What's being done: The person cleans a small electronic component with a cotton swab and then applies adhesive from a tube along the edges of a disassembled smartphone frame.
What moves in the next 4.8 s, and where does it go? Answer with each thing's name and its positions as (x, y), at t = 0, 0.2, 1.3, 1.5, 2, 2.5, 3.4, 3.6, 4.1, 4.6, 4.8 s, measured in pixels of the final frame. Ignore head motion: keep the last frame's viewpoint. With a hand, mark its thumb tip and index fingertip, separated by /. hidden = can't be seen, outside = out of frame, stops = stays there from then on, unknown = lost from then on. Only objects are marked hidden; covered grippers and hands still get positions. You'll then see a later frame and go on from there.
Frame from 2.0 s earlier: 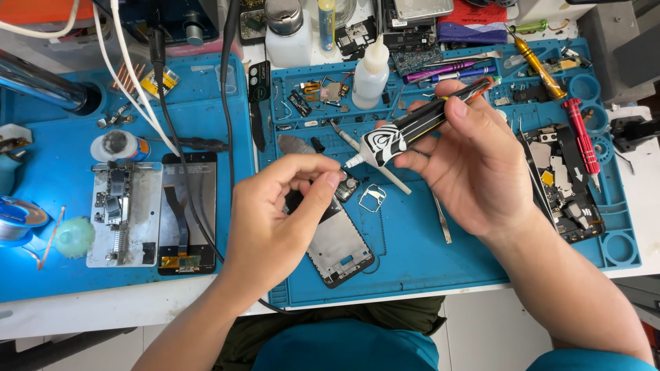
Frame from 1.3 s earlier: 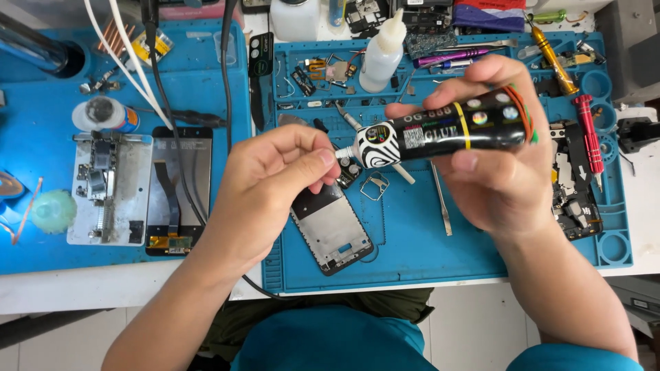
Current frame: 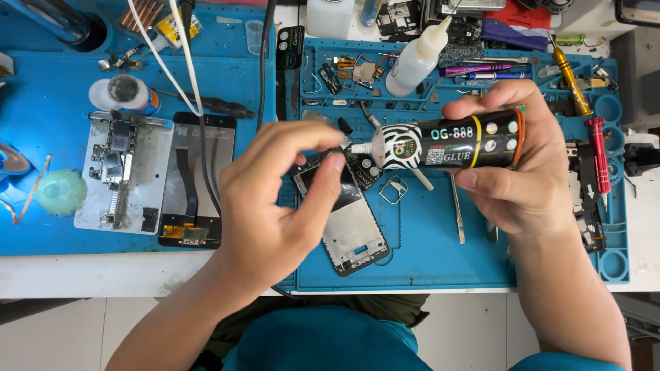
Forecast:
black OG-888 glue tube: (445, 142) (445, 145) (442, 184) (445, 183) (479, 141) (468, 136) (486, 135) (485, 131) (488, 107) (445, 169) (437, 170)
black and silver smartphone frame: (341, 214) (341, 214) (341, 214) (341, 214) (344, 211) (346, 212) (355, 221) (355, 208) (374, 130) (312, 103) (312, 102)
left hand: (335, 158)/(342, 146) (345, 160)/(348, 161) (348, 232)/(339, 244) (336, 229)/(335, 231) (360, 241)/(326, 154) (344, 215)/(319, 129) (370, 243)/(361, 185) (358, 217)/(346, 160) (284, 45)/(360, 47) (236, 64)/(338, 48) (234, 62)/(339, 48)
right hand: (462, 180)/(491, 105) (462, 182)/(487, 108) (469, 215)/(468, 143) (472, 215)/(472, 143) (516, 140)/(471, 90) (498, 149)/(449, 95) (512, 144)/(457, 110) (519, 138)/(467, 95) (472, 152)/(448, 86) (423, 195)/(426, 144) (414, 194)/(419, 147)

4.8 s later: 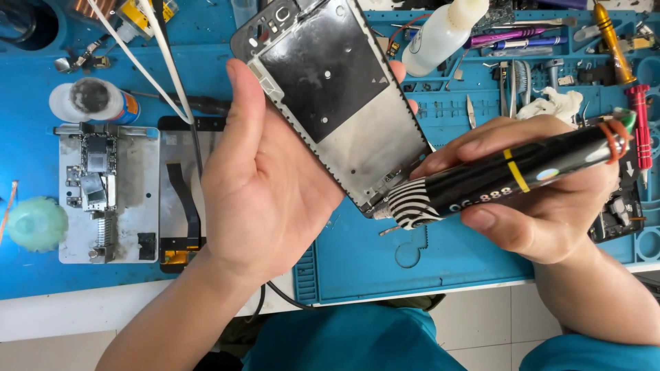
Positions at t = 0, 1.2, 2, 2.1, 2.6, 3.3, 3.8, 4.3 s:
black OG-888 glue tube: (495, 177) (485, 183) (483, 184) (484, 183) (485, 185) (484, 187) (475, 182) (473, 180)
left hand: (238, 64)/(369, 30) (236, 68)/(347, 25) (238, 71)/(339, 25) (235, 70)/(341, 24) (241, 70)/(343, 24) (240, 68)/(351, 31) stops
right hand: (467, 207)/(469, 149) (459, 211)/(464, 157) (457, 215)/(462, 161) (457, 214)/(463, 162) (456, 214)/(462, 161) (455, 211)/(464, 164) (456, 209)/(462, 163) (453, 205)/(454, 161)

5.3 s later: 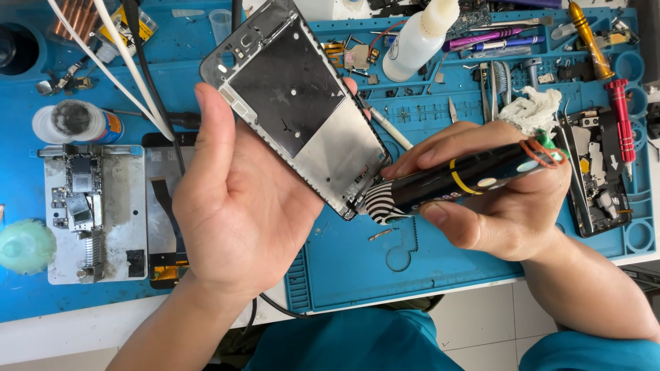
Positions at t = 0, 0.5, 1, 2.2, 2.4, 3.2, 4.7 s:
black OG-888 glue tube: (445, 180) (452, 172) (454, 165) (462, 152) (466, 148) (478, 132) (456, 159)
right hand: (423, 205)/(427, 163) (428, 197)/(434, 151) (432, 189)/(439, 146) (438, 177)/(450, 136) (441, 170)/(447, 132) (445, 152)/(453, 118) (422, 167)/(440, 136)

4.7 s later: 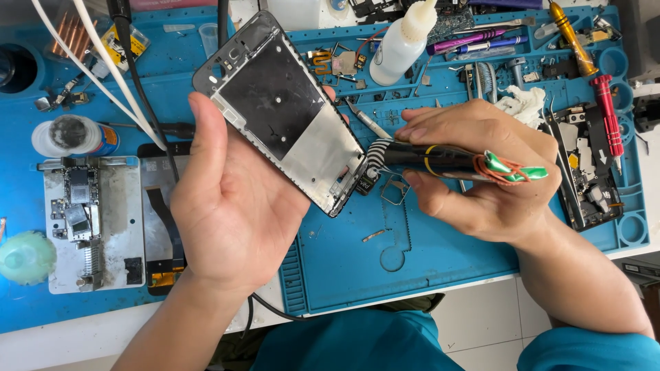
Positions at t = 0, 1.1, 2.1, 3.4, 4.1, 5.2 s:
black OG-888 glue tube: (438, 159) (477, 95) (452, 166) (451, 172) (452, 169) (457, 154)
black and silver smartphone frame: (282, 114) (311, 144) (345, 161) (344, 158) (347, 160) (355, 166)
left hand: (197, 99)/(290, 52) (259, 111)/(337, 77) (306, 131)/(348, 139) (306, 127)/(359, 121) (313, 133)/(327, 160) (325, 141)/(360, 133)
right hand: (406, 167)/(422, 137) (488, 139)/(450, 81) (433, 221)/(414, 155) (424, 218)/(417, 160) (422, 212)/(419, 157) (424, 192)/(418, 151)

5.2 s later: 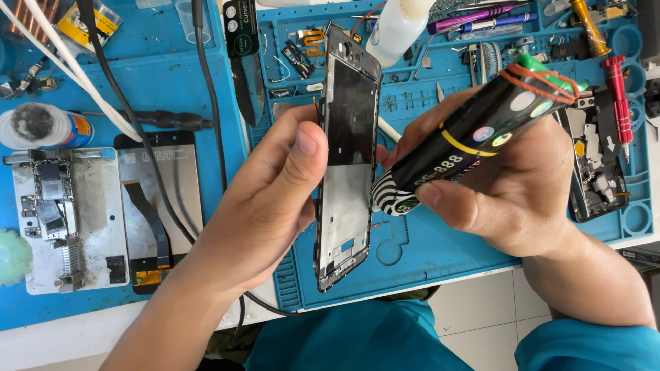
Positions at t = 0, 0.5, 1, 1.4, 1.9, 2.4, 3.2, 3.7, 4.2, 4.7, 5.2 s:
black OG-888 glue tube: (460, 144) (467, 135) (481, 124) (496, 115) (511, 107) (528, 96) (553, 79) (563, 72) (565, 71) (565, 67) (565, 74)
black and silver smartphone frame: (349, 159) (350, 162) (354, 168) (358, 174) (364, 183) (368, 190) (369, 197) (369, 199) (368, 199) (367, 201) (361, 201)
left hand: (314, 132)/(354, 121) (315, 134)/(354, 126) (323, 140)/(360, 123) (331, 148)/(364, 127) (345, 162)/(366, 124) (357, 173)/(380, 129) (364, 177)/(386, 131) (362, 179)/(388, 138) (361, 175)/(389, 143) (359, 175)/(390, 140) (349, 165)/(386, 138)
right hand: (423, 187)/(418, 141) (424, 181)/(432, 129) (430, 169)/(442, 122) (441, 158)/(466, 99) (452, 142)/(487, 83) (464, 127)/(494, 84) (484, 113)/(540, 60) (494, 102)/(542, 52) (496, 101)/(559, 49) (497, 96)/(571, 45) (499, 100)/(567, 56)

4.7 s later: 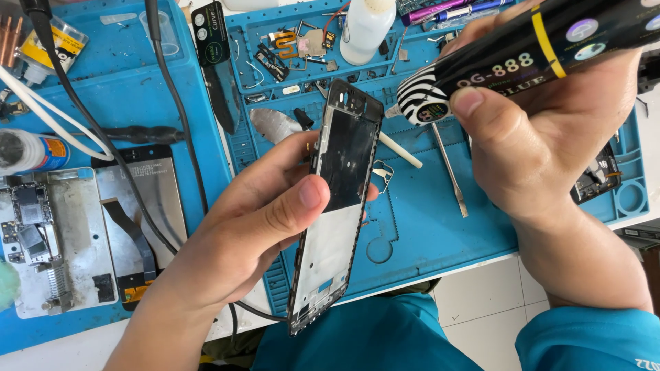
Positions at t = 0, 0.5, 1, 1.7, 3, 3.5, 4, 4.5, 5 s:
black OG-888 glue tube: (526, 54) (527, 61) (527, 70) (560, 53) (411, 235) (399, 236) stops
black and silver smartphone frame: (336, 205) (331, 206) (328, 204) (320, 184) (314, 175) stops
left hand: (318, 182)/(360, 141) (307, 173)/(357, 138) (304, 165)/(354, 131) (277, 137)/(359, 146) (262, 116)/(366, 148) (264, 117)/(358, 142) (265, 114)/(359, 142) (256, 108)/(360, 164) (262, 111)/(357, 156)
right hand: (462, 88)/(530, 31) (464, 92)/(527, 42) (453, 102)/(508, 48) (549, 86)/(572, 14) (420, 260)/(417, 222) (402, 260)/(403, 226) (403, 256)/(402, 221) (400, 258)/(399, 224) (407, 261)/(402, 228)

